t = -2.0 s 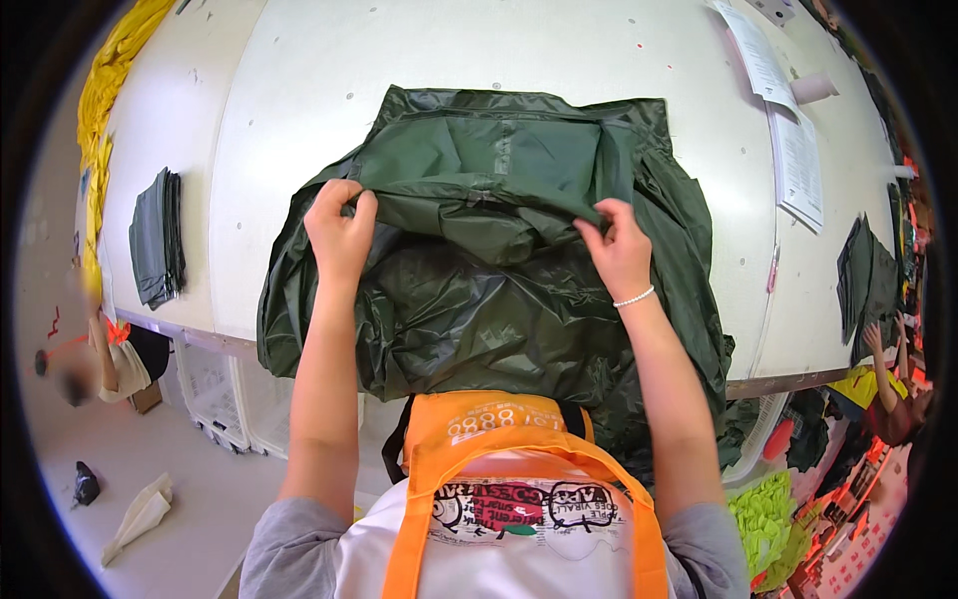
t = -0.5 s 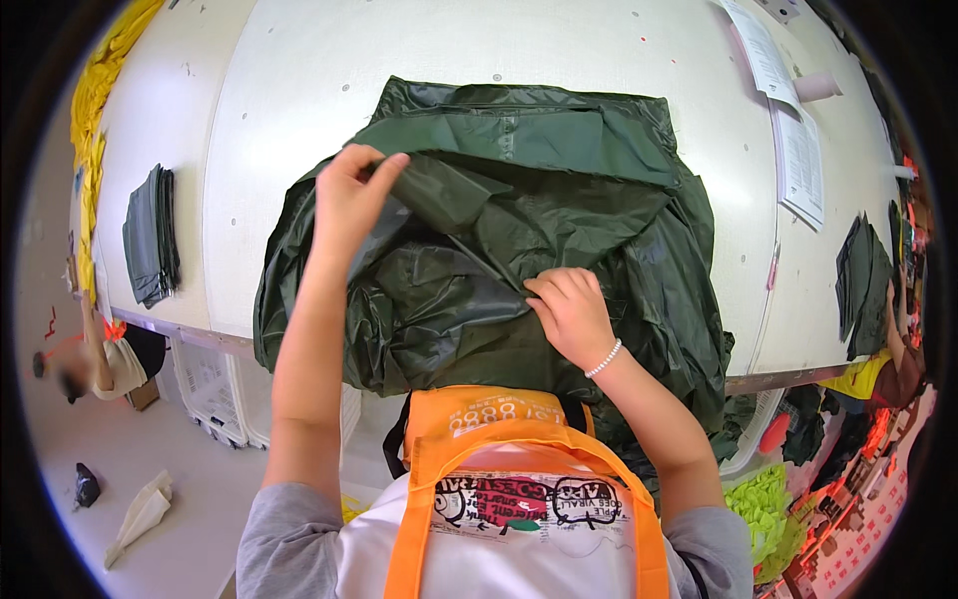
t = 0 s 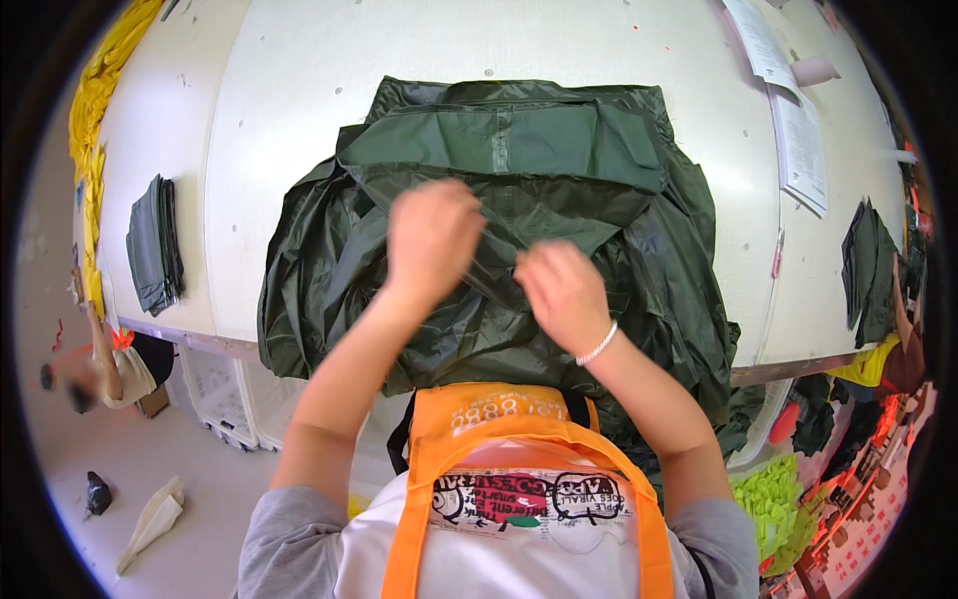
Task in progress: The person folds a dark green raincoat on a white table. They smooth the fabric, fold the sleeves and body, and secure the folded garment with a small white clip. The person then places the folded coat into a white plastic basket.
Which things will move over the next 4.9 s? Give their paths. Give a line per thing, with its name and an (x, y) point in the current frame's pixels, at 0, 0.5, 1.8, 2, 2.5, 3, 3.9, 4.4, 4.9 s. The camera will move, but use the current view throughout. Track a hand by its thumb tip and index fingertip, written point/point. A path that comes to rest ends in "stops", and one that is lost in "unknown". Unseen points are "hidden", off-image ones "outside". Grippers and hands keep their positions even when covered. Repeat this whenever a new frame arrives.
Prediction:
dark green raincoat: (494, 247) (526, 237) (472, 245) (473, 244) (468, 245) (470, 248) (473, 247) (460, 238) (491, 237)
pink thread snips: (777, 256) hidden (531, 183) (531, 189) (532, 204) (525, 204) hidden hidden hidden
left hand: (472, 220)/(469, 195) (506, 204)/(505, 211) (511, 203)/(525, 218) (514, 207)/(517, 219) (509, 203)/(515, 211) (512, 211)/(518, 214) (512, 213)/(517, 224) (480, 208)/(496, 229) (353, 145)/(362, 146)
right hand: (522, 282)/(528, 258) (762, 215)/(775, 210) (527, 199)/(535, 197) (520, 196)/(527, 197) (553, 217)/(561, 204) (542, 216)/(550, 204) (585, 146)/(589, 144) (521, 114)/(529, 115) (517, 200)/(506, 180)

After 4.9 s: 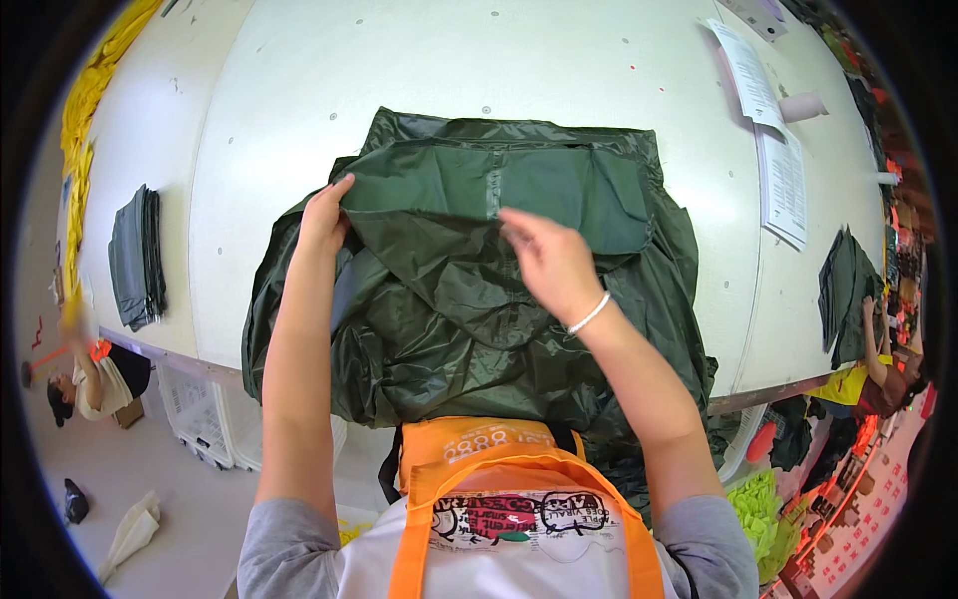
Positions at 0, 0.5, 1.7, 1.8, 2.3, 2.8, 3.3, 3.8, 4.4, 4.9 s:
dark green raincoat: (479, 277) (449, 275) (471, 279) (475, 277) (472, 279) (479, 283) stops
pink thread snips: hidden (553, 247) (721, 263) stops
left hand: (347, 176)/(355, 177) (348, 164)/(345, 142) (364, 216)/(360, 215) (369, 216)/(365, 215) (377, 215)/(373, 212) (508, 251)/(528, 232) (507, 237)/(512, 234) (509, 283)/(519, 253) (511, 281)/(521, 253) (502, 237)/(499, 226)
right hand: (510, 248)/(501, 227) (548, 247)/(550, 225) (683, 244)/(691, 241) (648, 226)/(652, 227) (612, 240)/(616, 233) (553, 267)/(537, 242) (552, 282)/(542, 268) (528, 227)/(552, 210) (518, 179)/(512, 167) (516, 232)/(528, 226)

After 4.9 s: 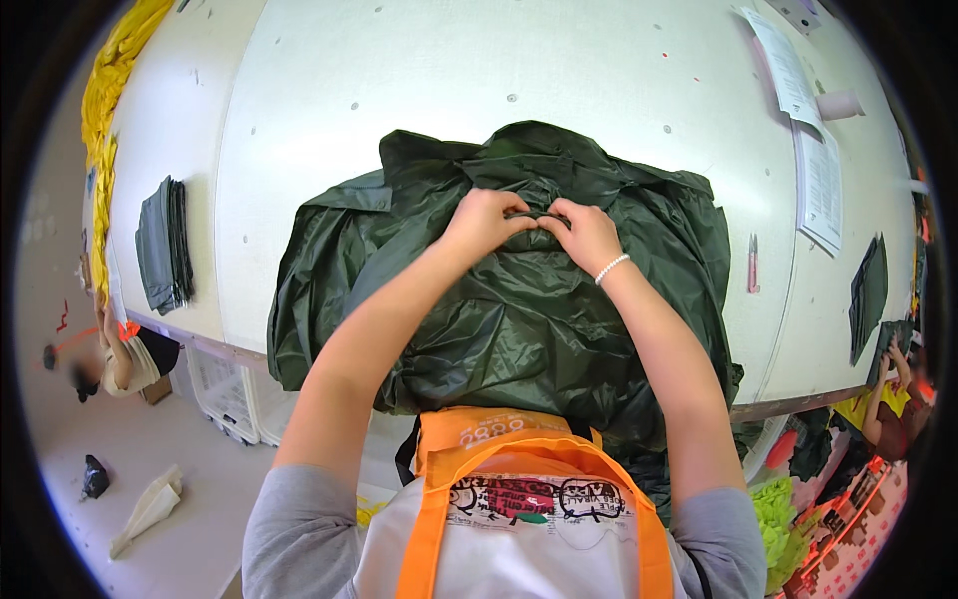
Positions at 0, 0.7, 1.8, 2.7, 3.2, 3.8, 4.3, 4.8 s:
dark green raincoat: (506, 279) (513, 285) (510, 279) (507, 267) (511, 264) (532, 263) (540, 259) (542, 261)
left hand: (527, 229)/(524, 218) (525, 235)/(535, 213) (515, 140)/(517, 128) (507, 154)/(520, 139) (582, 180)/(581, 135) (623, 165)/(607, 148) (618, 140)/(605, 141) (632, 127)/(615, 127)
right hand: (542, 224)/(554, 219) (559, 202)/(564, 203) (541, 209)/(542, 180) (550, 140)/(563, 148) (596, 155)/(598, 146) (632, 155)/(634, 150) (634, 152)/(639, 146) (644, 141)/(646, 135)

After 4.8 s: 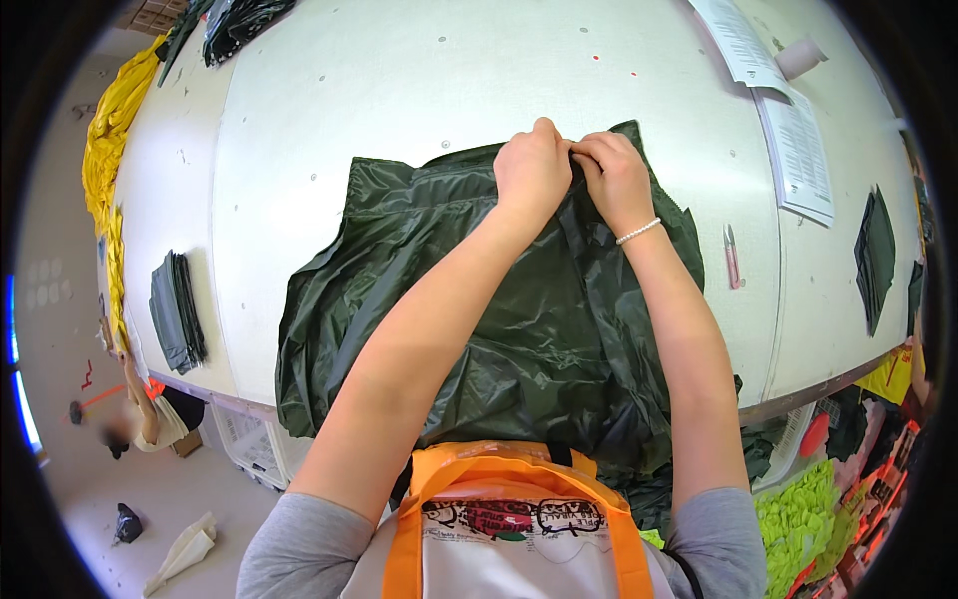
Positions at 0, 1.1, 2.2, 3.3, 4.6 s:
dark green raincoat: (494, 299) (489, 320) (420, 434) (412, 450) (396, 460)
pink thread snips: (732, 258) (735, 253) (347, 425) (316, 434) (316, 472)
left hand: (565, 146)/(549, 150) (387, 235)/(376, 232) (363, 338)/(368, 315) (359, 340)/(344, 350) (360, 360)/(343, 386)
right hand: (579, 158)/(578, 151) (734, 259)/(747, 252) (378, 326)/(380, 320) (386, 361)/(398, 331) (370, 383)/(388, 358)

